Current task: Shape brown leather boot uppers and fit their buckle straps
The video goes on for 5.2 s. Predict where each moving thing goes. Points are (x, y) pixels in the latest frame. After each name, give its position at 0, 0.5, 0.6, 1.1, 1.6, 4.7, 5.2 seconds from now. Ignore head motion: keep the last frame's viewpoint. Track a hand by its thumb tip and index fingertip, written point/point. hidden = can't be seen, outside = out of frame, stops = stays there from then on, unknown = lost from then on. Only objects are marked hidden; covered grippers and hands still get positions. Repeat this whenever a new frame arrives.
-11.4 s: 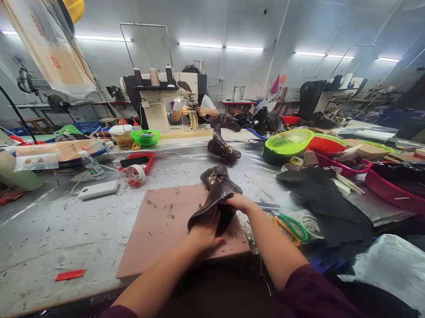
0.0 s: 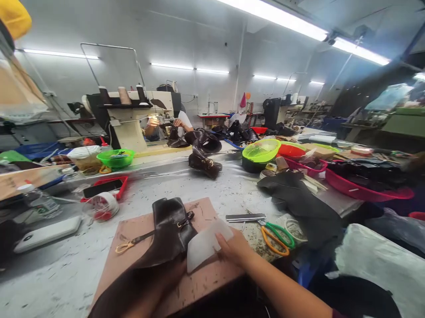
brown leather boot upper with loose strap: hidden (164, 252) (159, 260) (161, 257) (167, 254) hidden (216, 223)
white heel stiffener piece: (207, 245) (219, 246) (212, 248) (184, 255) (189, 254) hidden hidden
right hand: (217, 234)/(213, 232) (230, 241)/(223, 230) unknown

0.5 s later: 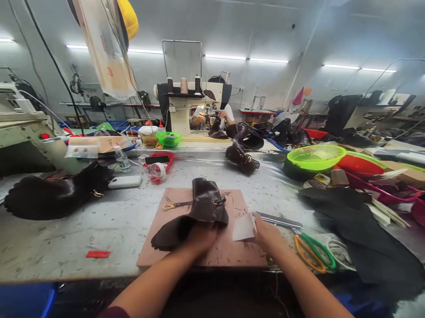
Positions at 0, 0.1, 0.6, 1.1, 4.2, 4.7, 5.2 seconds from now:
brown leather boot upper with loose strap: (201, 212) (197, 216) (199, 214) (204, 214) hidden (249, 206) (200, 195)
white heel stiffener piece: (244, 227) (238, 226) (214, 222) (218, 223) hidden hidden hidden
left hand: (218, 237)/(219, 224) (220, 256)/(218, 233) (225, 272)/(219, 237) (224, 273)/(217, 241) unknown

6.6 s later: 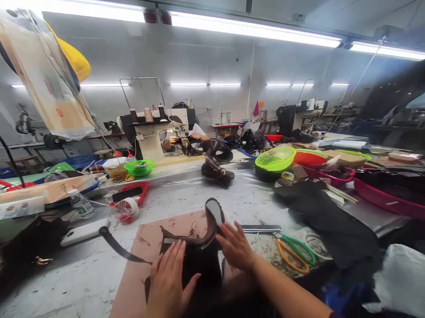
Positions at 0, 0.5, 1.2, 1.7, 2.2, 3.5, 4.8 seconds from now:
brown leather boot upper with loose strap: (198, 252) (200, 255) (193, 260) stops
dark leather strip: (258, 228) (258, 228) (199, 265) (150, 294) (141, 285) (204, 295) (133, 297)
left hand: (191, 271)/(188, 247) (186, 277)/(189, 257) (191, 270)/(186, 287) (112, 303)/(102, 302) (100, 317)/(104, 306) (171, 312)/(175, 302) outside/(108, 312)
right hand: (227, 239)/(215, 233) (248, 217)/(243, 214) (196, 277)/(195, 288) (231, 268)/(227, 270) (181, 275)/(178, 264) (255, 271)/(260, 282) outside

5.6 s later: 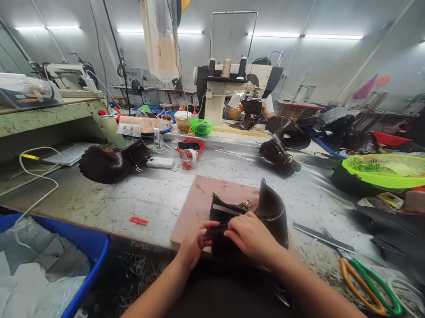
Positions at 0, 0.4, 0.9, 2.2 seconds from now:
brown leather boot upper with loose strap: (254, 219) (255, 220) (252, 220) (252, 228)
dark leather strip: (220, 227) (222, 228) (228, 236) (265, 228)
left hand: (208, 231)/(218, 225) (221, 236)/(220, 226) (225, 248)/(219, 252) (257, 244)/(255, 242)
right hand: (227, 231)/(232, 235) (229, 231)/(234, 235) (236, 238)/(244, 242) (289, 224)/(292, 221)

